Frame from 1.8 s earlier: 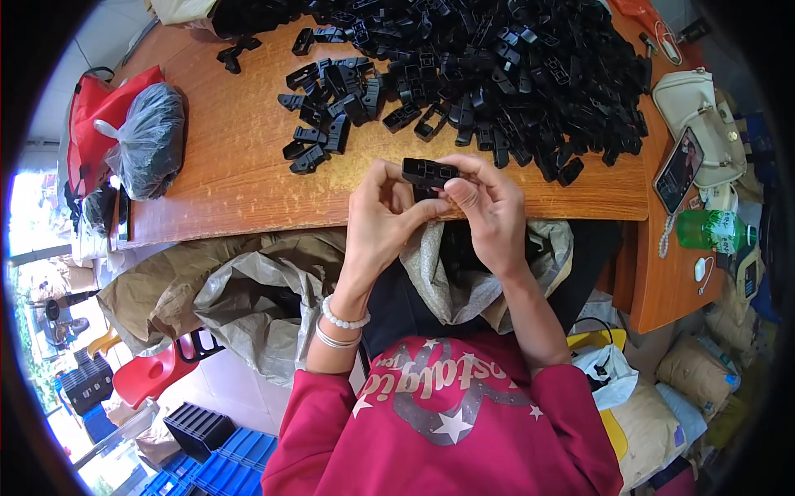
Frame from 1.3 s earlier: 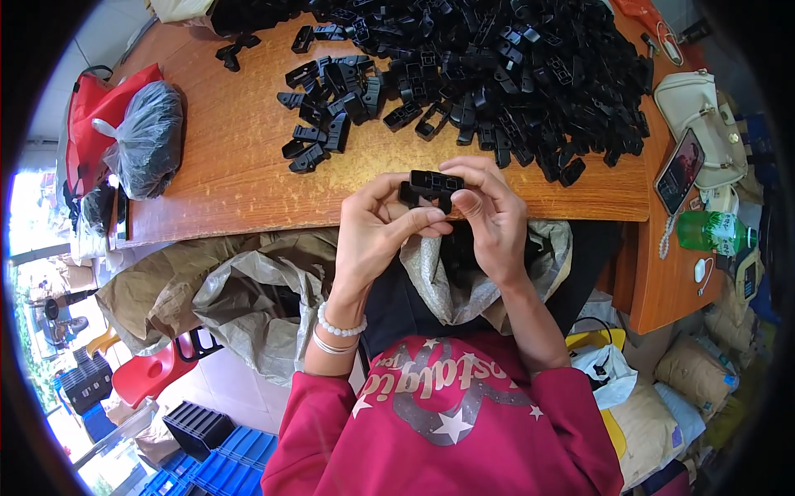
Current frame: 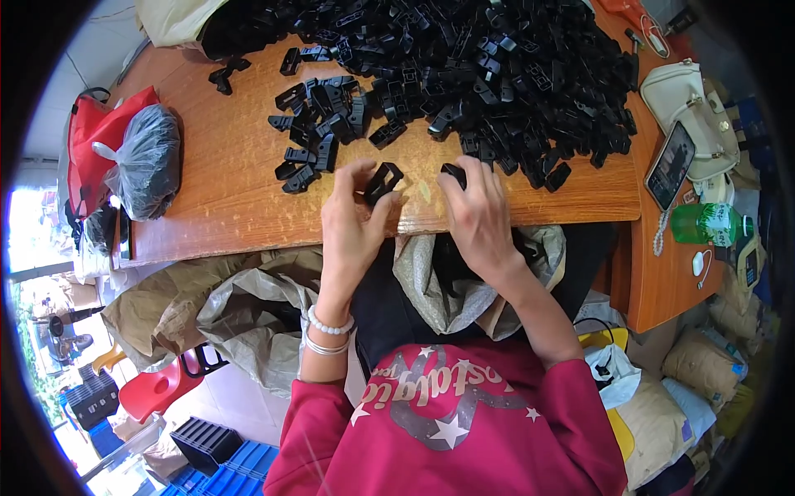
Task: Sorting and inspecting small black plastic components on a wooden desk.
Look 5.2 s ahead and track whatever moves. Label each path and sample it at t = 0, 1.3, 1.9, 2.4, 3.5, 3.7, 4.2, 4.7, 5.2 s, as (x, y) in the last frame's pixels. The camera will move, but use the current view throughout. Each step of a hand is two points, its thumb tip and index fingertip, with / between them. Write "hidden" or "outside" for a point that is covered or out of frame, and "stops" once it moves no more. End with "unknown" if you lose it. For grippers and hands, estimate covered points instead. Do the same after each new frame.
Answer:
black plastic housing: (299, 180) (319, 186) (353, 210) (381, 233) hidden hidden hidden hidden hidden
black plastic insert: (388, 133) (380, 136) (365, 204) (393, 227) hidden hidden hidden hidden hidden
black plastic housing: hidden hidden hidden hidden (370, 204) (390, 218) hidden hidden hidden
black plastic insert: hidden hidden hidden hidden (384, 197) (403, 211) hidden hidden hidden
black plastic housing: hidden hidden hidden hidden (391, 167) (391, 167) (385, 169) (382, 200) hidden
black plastic insert: hidden hidden hidden hidden (430, 146) (430, 146) (416, 164) (397, 194) hidden
left hand: (390, 192)/(377, 171) (323, 194)/(309, 186) (380, 222)/(369, 200) (358, 192)/(355, 176) (376, 208)/(373, 181) (385, 219)/(382, 188) (400, 184)/(383, 164) (398, 205)/(393, 181) (382, 159)/(374, 153)
right hand: (451, 188)/(446, 176) (406, 152)/(393, 137) (382, 214)/(374, 195) (410, 224)/(402, 210) (393, 211)/(386, 190) (414, 224)/(409, 206) (439, 156)/(430, 142) (414, 200)/(410, 178) (440, 214)/(432, 206)

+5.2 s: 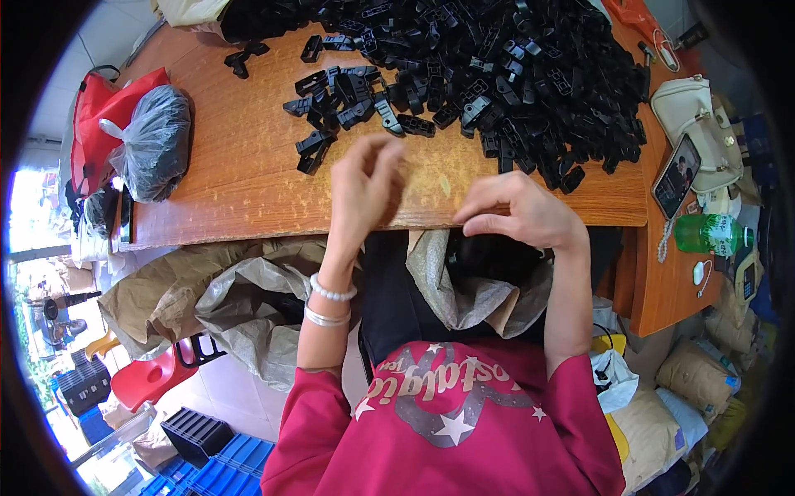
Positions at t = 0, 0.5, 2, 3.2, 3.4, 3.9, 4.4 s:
black plastic housing: (389, 118) (382, 152) hidden hidden hidden hidden hidden
black plastic housing: hidden hidden (414, 166) (445, 197) (458, 198) hidden hidden
black plastic insert: hidden hidden (481, 146) (459, 192) (472, 193) hidden hidden
black plastic housing: hidden hidden hidden (442, 132) (442, 132) (439, 142) (450, 193)
black plastic insert: hidden hidden hidden (507, 157) (507, 157) (503, 169) (473, 192)
left hand: (406, 151)/(398, 144) (390, 153)/(376, 139) (412, 182)/(407, 177) (450, 206)/(448, 179) (462, 208)/(455, 182) (443, 146)/(425, 129) (462, 208)/(460, 181)
right hand: (462, 208)/(454, 200) (426, 146)/(426, 132) (487, 153)/(484, 128) (463, 205)/(464, 175) (476, 209)/(474, 184) (503, 172)/(509, 156) (480, 199)/(477, 182)

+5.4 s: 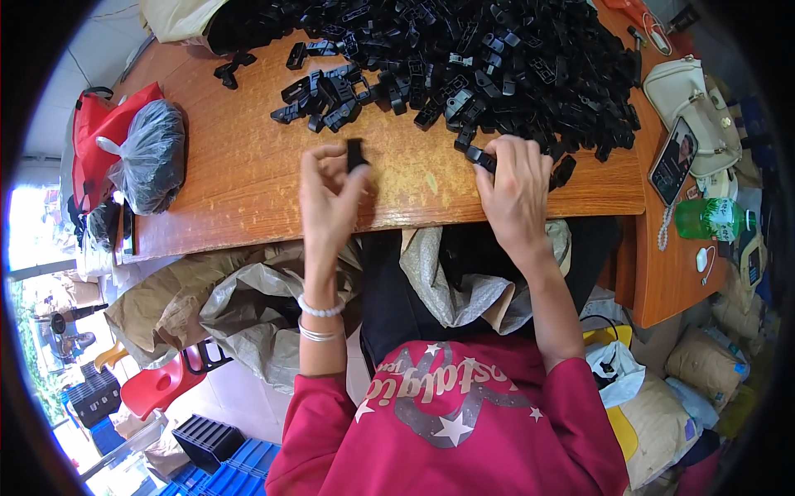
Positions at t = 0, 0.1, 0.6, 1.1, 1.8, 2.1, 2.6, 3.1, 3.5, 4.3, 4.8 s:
black plastic housing: (356, 156) (393, 177) (422, 204) hidden hidden hidden hidden hidden hidden hidden hidden
black plastic insert: (482, 159) (479, 161) (434, 200) hidden hidden hidden hidden hidden hidden hidden hidden
black plastic housing: (343, 114) (343, 114) (343, 114) (343, 114) (390, 168) (423, 204) (434, 212) hidden hidden hidden hidden
black plastic insert: (540, 172) (540, 172) (540, 172) (540, 172) (491, 181) (438, 202) (450, 206) hidden hidden hidden hidden
black plastic housing: hidden hidden hidden hidden hidden hidden hidden hidden (415, 158) (467, 211) (465, 220)
black plastic insert: (564, 170) (564, 170) (564, 170) (564, 170) (564, 170) (564, 170) (564, 170) (564, 170) (556, 181) (495, 210) (482, 221)
left hand: (363, 167)/(347, 153) (402, 193)/(381, 164) (437, 217)/(435, 197) (386, 150)/(374, 126) (372, 169)/(378, 157) (421, 208)/(428, 198) (439, 226)/(438, 186) (347, 98)/(330, 66) (410, 171)/(387, 118) (483, 226)/(479, 194) (478, 233)/(478, 210)
right hand: (483, 160)/(494, 148) (476, 171)/(487, 159) (451, 209)/(446, 195) (486, 214)/(482, 199) (490, 201)/(498, 178) (452, 221)/(451, 195) (456, 220)/(460, 185) (584, 188)/(578, 168) (560, 187)/(563, 168) (501, 224)/(505, 202) (495, 233)/(496, 217)

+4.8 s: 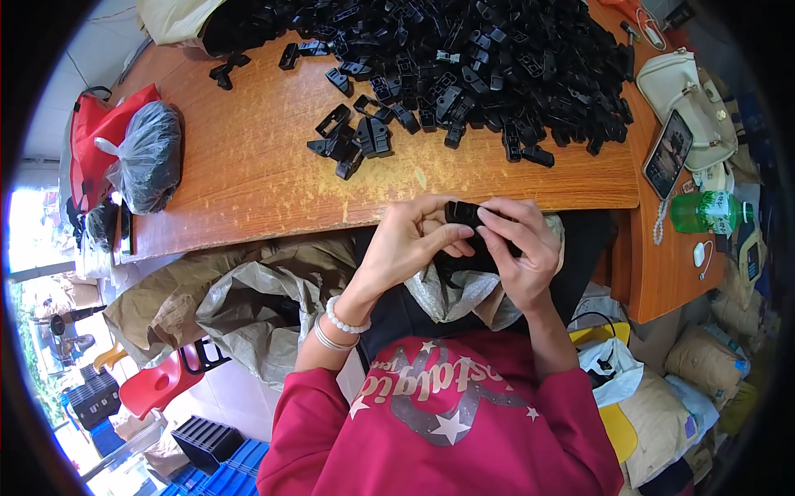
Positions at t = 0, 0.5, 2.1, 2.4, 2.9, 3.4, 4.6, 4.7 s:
black plastic housing: (349, 162) (349, 162) (452, 208) hidden hidden hidden hidden hidden
black plastic insert: (538, 156) (538, 156) (538, 156) (538, 156) (560, 166) (501, 187) hidden hidden
black plastic housing: (333, 120) (333, 120) (333, 120) (333, 120) (338, 105) (477, 196) hidden hidden
left hand: (468, 227)/(469, 205) (465, 235)/(468, 202) (467, 223)/(463, 197) (417, 187)/(416, 169) (357, 115)/(332, 106) (474, 213)/(473, 184) (329, 146)/(321, 131) (321, 145)/(314, 133)
right hand: (486, 227)/(486, 211) (479, 230)/(479, 206) (480, 215)/(481, 201) (480, 224)/(480, 217) (562, 182)/(572, 167) (499, 204)/(508, 160) (510, 185)/(509, 174) (516, 154)/(521, 152)

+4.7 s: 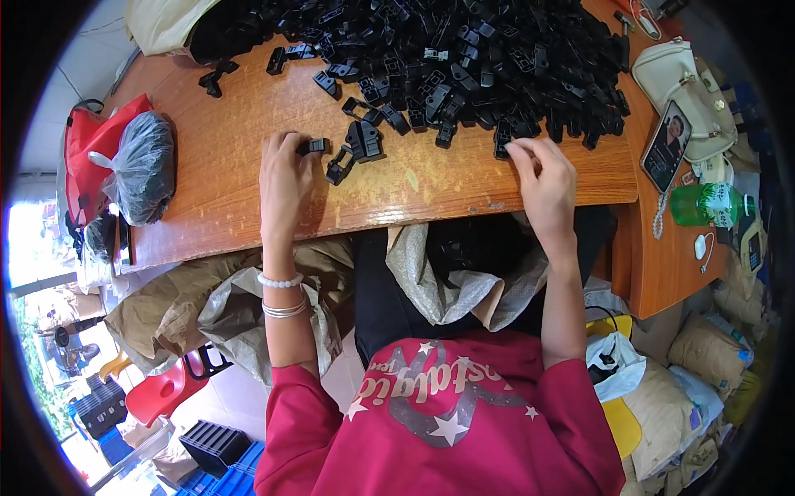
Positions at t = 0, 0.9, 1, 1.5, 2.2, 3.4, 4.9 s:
black plastic housing: (314, 146) (420, 200) (424, 197) (425, 204) (427, 212) hidden hidden
black plastic insert: (502, 143) (440, 192) (447, 194) (447, 200) (444, 203) hidden hidden
black plastic housing: (340, 165) (340, 165) (340, 165) (340, 165) (340, 165) (425, 206) hidden
black plastic housing: (356, 141) (356, 141) (356, 141) (356, 141) (356, 141) (356, 141) (383, 195)
left hand: (312, 150)/(304, 138) (432, 210)/(420, 182) (436, 210)/(426, 183) (429, 217)/(422, 187) (433, 225)/(430, 195) (432, 217)/(429, 195) (391, 200)/(386, 176)
right hand: (509, 152)/(514, 148) (461, 211)/(460, 188) (461, 211)/(461, 190) (454, 212)/(453, 182) (445, 221)/(442, 189) (452, 199)/(448, 186) (449, 157)/(437, 138)

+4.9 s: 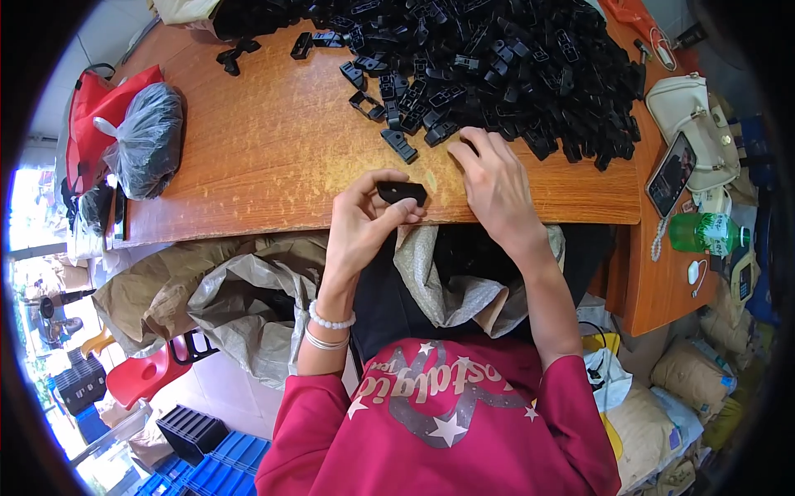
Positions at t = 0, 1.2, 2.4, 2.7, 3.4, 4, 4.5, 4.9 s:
black plastic housing: (401, 193) (431, 207) hidden hidden hidden hidden hidden hidden
black plastic insert: (470, 144) (445, 199) hidden hidden hidden hidden hidden hidden
black plastic housing: (399, 145) (399, 145) (418, 189) (414, 195) (419, 202) hidden hidden hidden
black plastic insert: hidden hidden (470, 155) (462, 159) (432, 201) hidden hidden hidden
black plastic housing: (366, 105) (366, 105) (366, 105) (366, 105) (366, 105) (366, 105) (394, 171) (427, 184)
black plastic insert: hidden hidden (461, 128) (461, 128) (461, 128) (461, 128) (464, 150) (448, 185)
left hand: (408, 199)/(404, 175) (435, 220)/(432, 191) (426, 197)/(420, 174) (420, 203)/(411, 179) (427, 215)/(427, 193) (373, 132)/(371, 123) (394, 163)/(379, 148) (429, 205)/(425, 170)
right hand: (468, 163)/(458, 143) (452, 211)/(453, 184) (484, 166)/(478, 154) (470, 167)/(472, 149) (447, 214)/(443, 196) (469, 197)/(463, 186) (466, 158)/(468, 141) (466, 191)/(457, 175)

